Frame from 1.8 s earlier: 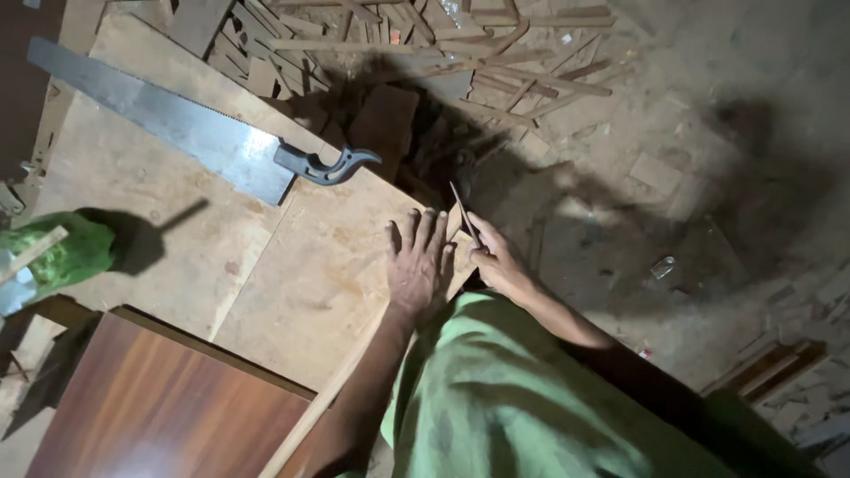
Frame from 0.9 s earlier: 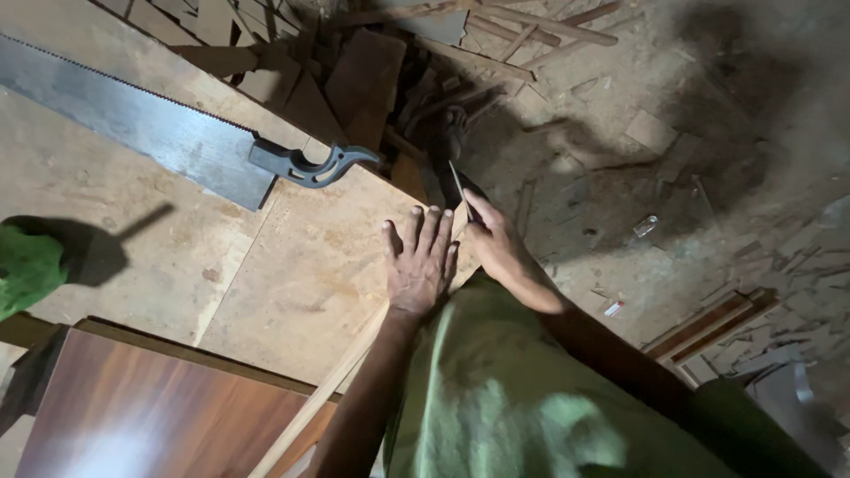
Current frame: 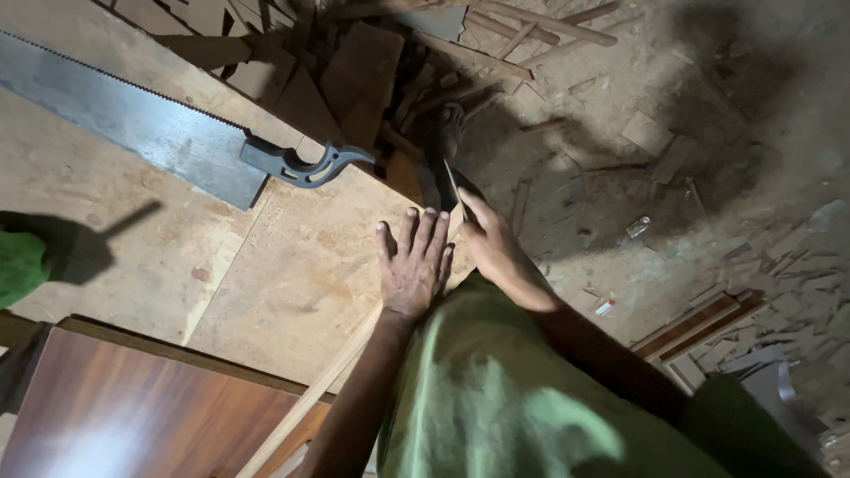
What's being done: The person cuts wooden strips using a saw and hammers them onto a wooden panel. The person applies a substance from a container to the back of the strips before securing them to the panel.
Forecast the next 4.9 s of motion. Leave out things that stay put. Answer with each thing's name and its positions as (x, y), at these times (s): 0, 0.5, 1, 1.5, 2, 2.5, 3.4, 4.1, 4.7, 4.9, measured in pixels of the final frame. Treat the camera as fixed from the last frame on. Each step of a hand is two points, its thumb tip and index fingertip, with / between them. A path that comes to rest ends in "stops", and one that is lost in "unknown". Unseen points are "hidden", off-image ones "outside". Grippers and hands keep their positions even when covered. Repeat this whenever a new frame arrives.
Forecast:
slim metal file: (457, 194) (469, 219) (459, 199) (457, 194) (464, 212) (456, 199) (458, 199) (467, 216) (465, 211) (455, 196)

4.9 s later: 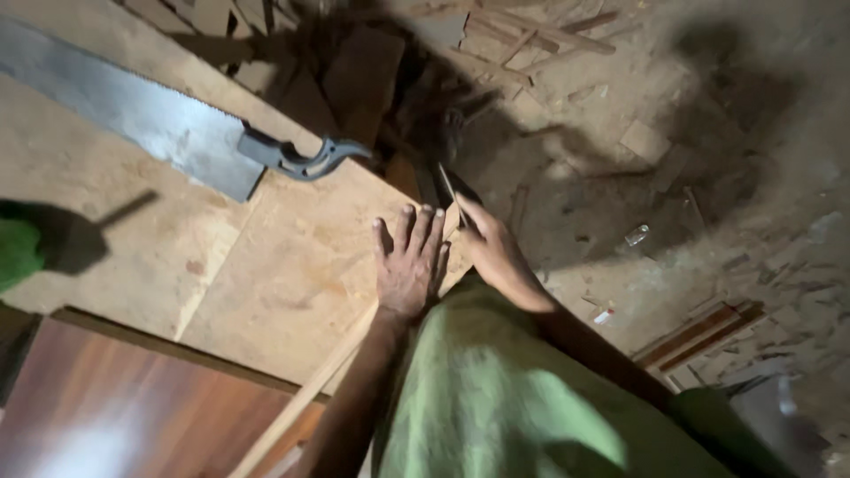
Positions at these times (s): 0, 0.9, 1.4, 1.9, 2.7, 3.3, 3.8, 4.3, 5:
slim metal file: (453, 197) (452, 196) (456, 205) (458, 210) (455, 206) (452, 202) (455, 208) stops
right hand: (472, 235)/(462, 200) (467, 238)/(465, 205) (465, 237)/(463, 204) (456, 229)/(458, 195) (464, 237)/(459, 201) (464, 240)/(463, 209) (463, 240)/(462, 208) (459, 235)/(459, 201) (463, 246)/(461, 209)

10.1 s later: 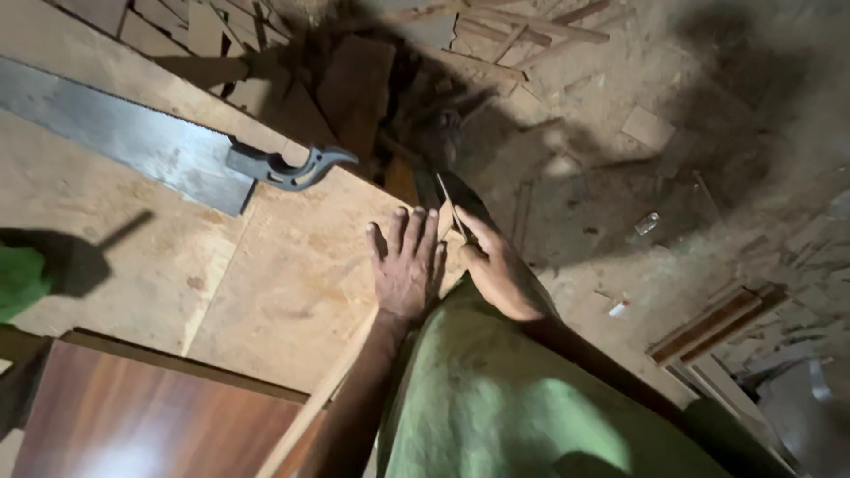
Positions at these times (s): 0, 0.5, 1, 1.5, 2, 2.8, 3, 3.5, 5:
slim metal file: (453, 208) (446, 198) (447, 198) (453, 215) (442, 197) (433, 180) (437, 220) (456, 194) (430, 210)
long pale wooden strip: (323, 394) (322, 394) (322, 394) (322, 392) (321, 396) (308, 396) (308, 392) (300, 397) (298, 419)
right hand: (455, 234)/(455, 197) (459, 238)/(455, 203) (456, 235)/(455, 199) (455, 240)/(455, 205) (462, 240)/(456, 207) (455, 213)/(448, 183) (459, 244)/(449, 215) (471, 239)/(467, 210) (460, 244)/(457, 214)

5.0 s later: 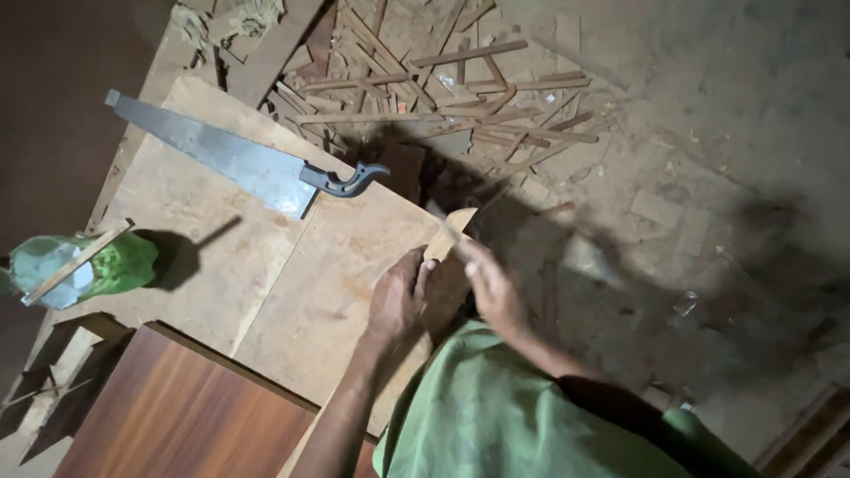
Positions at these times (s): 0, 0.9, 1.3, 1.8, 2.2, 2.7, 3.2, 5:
slim metal file: (449, 228) (458, 195) (456, 195) (459, 219) (475, 140) (226, 181) (177, 198) (190, 222)
long pale wooden strip: (323, 418) (315, 396) (312, 402) (312, 405) (324, 414) (329, 451) (362, 441) (430, 442)
left hand: (430, 261)/(428, 247) (425, 268)/(422, 279) (420, 271)/(424, 282) (419, 272)/(418, 283) (432, 278)/(417, 255) (480, 268)/(461, 253) (502, 276)/(491, 269) (473, 379)/(440, 380)
right hand: (475, 257)/(471, 232) (466, 238)/(468, 209) (468, 238)/(469, 210) (474, 255)/(475, 227) (491, 184)/(492, 149) (262, 183)/(236, 164) (216, 196)/(193, 175) unknown

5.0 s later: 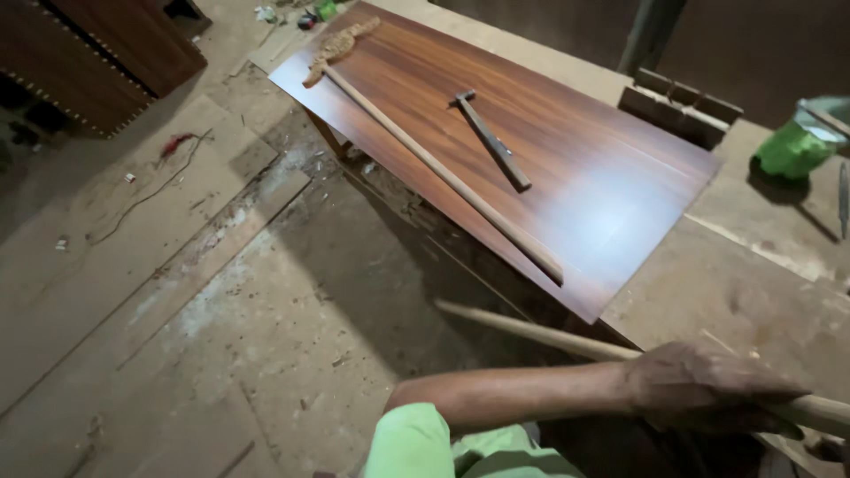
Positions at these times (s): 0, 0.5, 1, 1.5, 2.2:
long pale wooden strip: (651, 361) (513, 292) (463, 256) (511, 127) (470, 150)
left hand: (751, 422)/(785, 387) (520, 280)/(514, 275) (427, 168)/(429, 174) (447, 197)/(457, 171) (415, 140)/(422, 128)

